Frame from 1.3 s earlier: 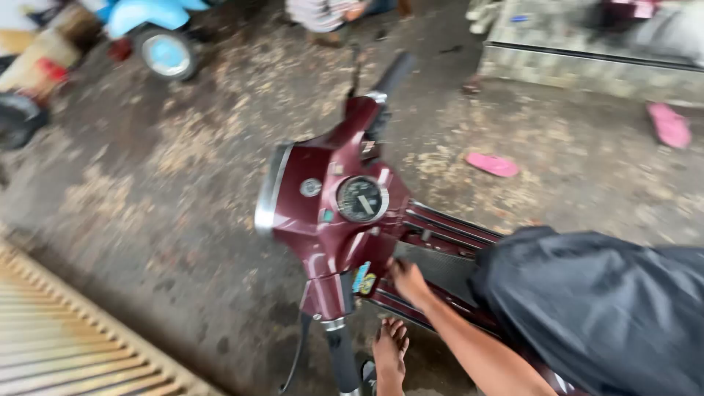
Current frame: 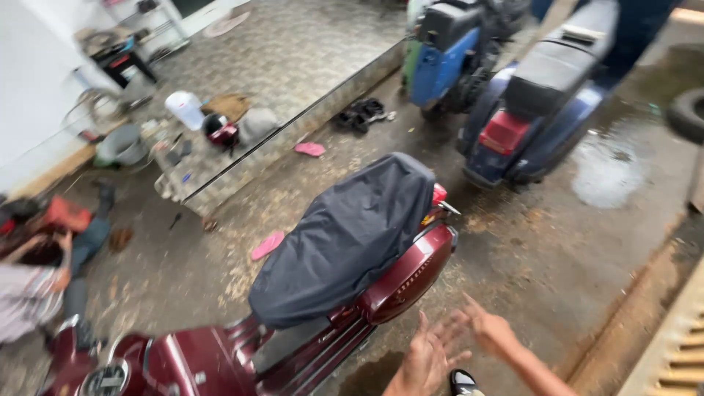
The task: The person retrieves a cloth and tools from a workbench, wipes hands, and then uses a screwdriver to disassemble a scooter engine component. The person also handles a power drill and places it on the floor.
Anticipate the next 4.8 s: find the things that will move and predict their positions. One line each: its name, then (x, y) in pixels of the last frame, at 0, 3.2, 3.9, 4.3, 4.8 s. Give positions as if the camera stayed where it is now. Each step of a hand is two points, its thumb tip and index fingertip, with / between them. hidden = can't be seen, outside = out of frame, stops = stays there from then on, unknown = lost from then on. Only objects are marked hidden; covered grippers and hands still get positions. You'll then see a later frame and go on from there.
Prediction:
left hand: (418, 314)/(460, 314) outside unknown
right hand: (471, 312)/(465, 294) outside outside outside outside

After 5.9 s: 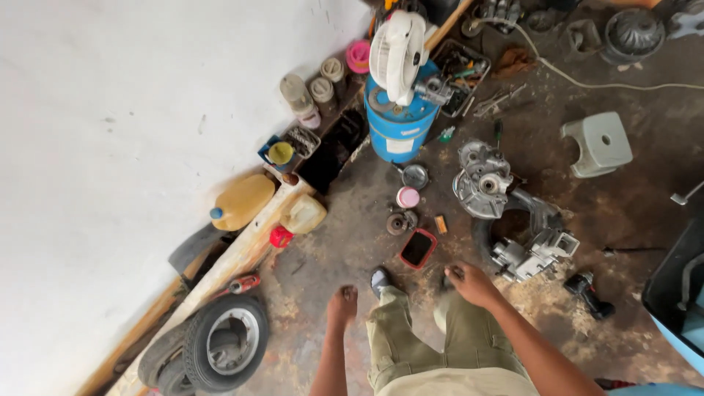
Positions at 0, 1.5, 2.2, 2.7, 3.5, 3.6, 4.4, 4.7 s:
metal gear shaft assembly: (400, 222) (391, 210) (446, 244) (546, 164) outside outside outside outside
left hand: (354, 293)/(351, 292) (380, 238)/(383, 239) (440, 245)/(437, 245) (538, 164)/(526, 177) outside/(663, 1) outside outside outside
right hand: (448, 276)/(449, 275) (392, 210)/(402, 214) (457, 247)/(465, 256) (564, 168)/(568, 181) outside outside outside outside

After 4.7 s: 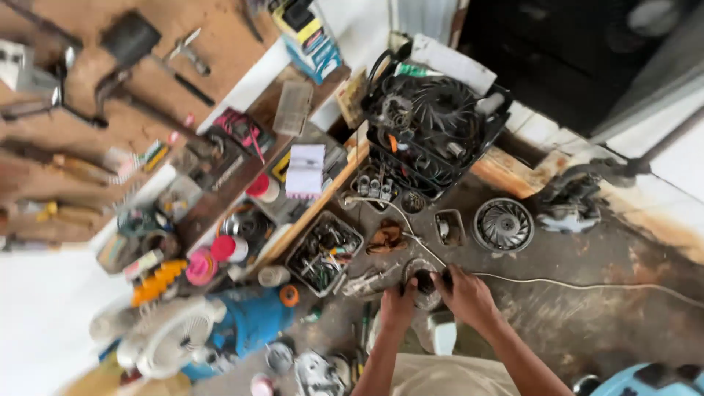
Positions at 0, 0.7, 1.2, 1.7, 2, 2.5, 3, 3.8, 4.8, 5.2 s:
metal gear shaft assembly: (422, 282) (434, 258) (435, 203) (434, 183) (441, 175) hidden hidden hidden hidden hidden
silver wrench: hidden (419, 225) (419, 225) (419, 225) (419, 225) hidden hidden (422, 233) (389, 260) (347, 284)
left hand: (414, 279)/(410, 292) (423, 258)/(426, 272) (423, 205)/(428, 217) (430, 184)/(429, 187) (438, 176)/(437, 178) (443, 173)/(443, 172) (437, 174)/(437, 175) (408, 252)/(403, 253) (384, 253)/(392, 251) (347, 282)/(353, 281)
right hand: (434, 276)/(449, 264) (440, 255)/(439, 240) (446, 211)/(445, 198) (462, 197)/(461, 194) (465, 200)/(464, 197) (475, 181)/(474, 180) (481, 192)/(480, 192) (437, 238)/(432, 232) (402, 264)/(398, 255) (385, 273)/(376, 263)

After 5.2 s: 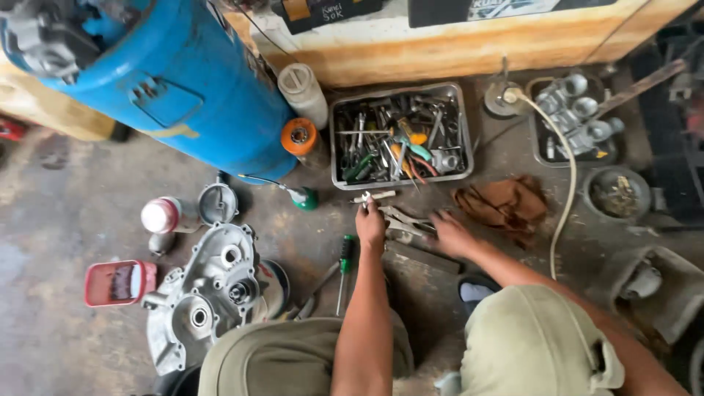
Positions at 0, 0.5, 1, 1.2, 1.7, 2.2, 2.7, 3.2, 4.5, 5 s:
silver locking pliers: (405, 222) (408, 216) (445, 197) (451, 180) (464, 172) (460, 172) (457, 146) (433, 111) (420, 116) (420, 116)
silver wrench: (366, 200) (352, 141) hidden hidden hidden hidden hidden hidden hidden hidden
small silver spanner: hidden (402, 89) (402, 89) (402, 89) (402, 89) (406, 133) (401, 134) (375, 113) (350, 138) (350, 138)
T-handle socket wrench: (363, 132) (363, 132) (366, 105) (368, 70) (393, 97) (392, 106) stops
green and black screwdriver: (344, 262) (344, 262) (344, 262) (344, 262) (344, 262) (344, 262) (344, 262) hidden (351, 196) (372, 140)
flat metal file: (424, 257) (424, 257) (424, 257) (424, 257) (424, 257) (424, 257) (424, 257) (424, 257) (424, 257) (411, 247)
left hand: (369, 199)/(379, 206) (359, 150)/(354, 164) (367, 109)/(356, 110) (377, 78)/(369, 78) (397, 118)/(388, 105) (402, 189)/(396, 183) (395, 184)/(389, 182) (372, 159)/(365, 155) (357, 212)/(340, 198) (372, 173)/(365, 155)
right hand: (430, 240)/(431, 217) (425, 241)/(430, 219) (452, 229)/(454, 213) (457, 215)/(459, 202) (468, 209)/(473, 198) (456, 205)/(466, 199) (449, 181)/(466, 173) (429, 145)/(446, 136) (413, 218)/(415, 208) (425, 238)/(430, 230)

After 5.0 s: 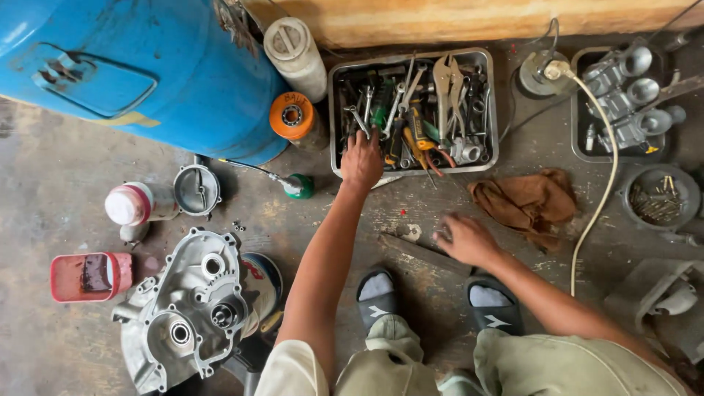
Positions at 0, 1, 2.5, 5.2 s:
brown cloth rag: (527, 204) (527, 204) (527, 204) (647, 240)
green and black screwdriver: (381, 113) (363, 126) stops
flat metal file: (425, 254) (419, 120) stops
silver carburetor assembly: (627, 97) (627, 97) (651, 76) (694, 133)
left hand: (379, 156)/(371, 133) (372, 144)/(372, 137) (564, 160)/(567, 146) (506, 226)/(621, 226)
right hand: (440, 240)/(446, 230) (447, 143)/(464, 131) (660, 114)/(692, 100) outside/(701, 202)

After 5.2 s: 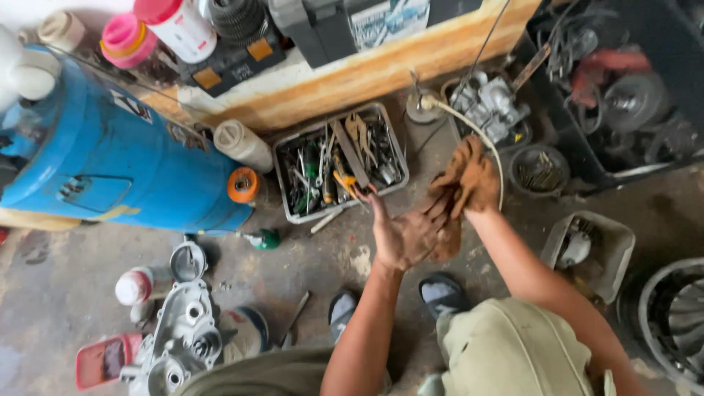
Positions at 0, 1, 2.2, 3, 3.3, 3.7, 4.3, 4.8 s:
brown cloth rag: (464, 187) (441, 232) (458, 210) (430, 220) (436, 219) (428, 194) (422, 175) (452, 227)
left hand: (364, 197)/(442, 182) (347, 204)/(402, 164) (367, 214)/(443, 203) (414, 183)/(421, 191) (435, 188)/(424, 187) (408, 166)/(405, 170) (440, 163)/(437, 182) (447, 195)/(447, 194)
right hand: (482, 159)/(470, 153) (428, 202)/(416, 205) (443, 179)/(440, 187) (420, 199)/(420, 203) (441, 186)/(429, 186) (482, 191)/(428, 193) (431, 232)/(427, 196) (476, 181)/(470, 176)

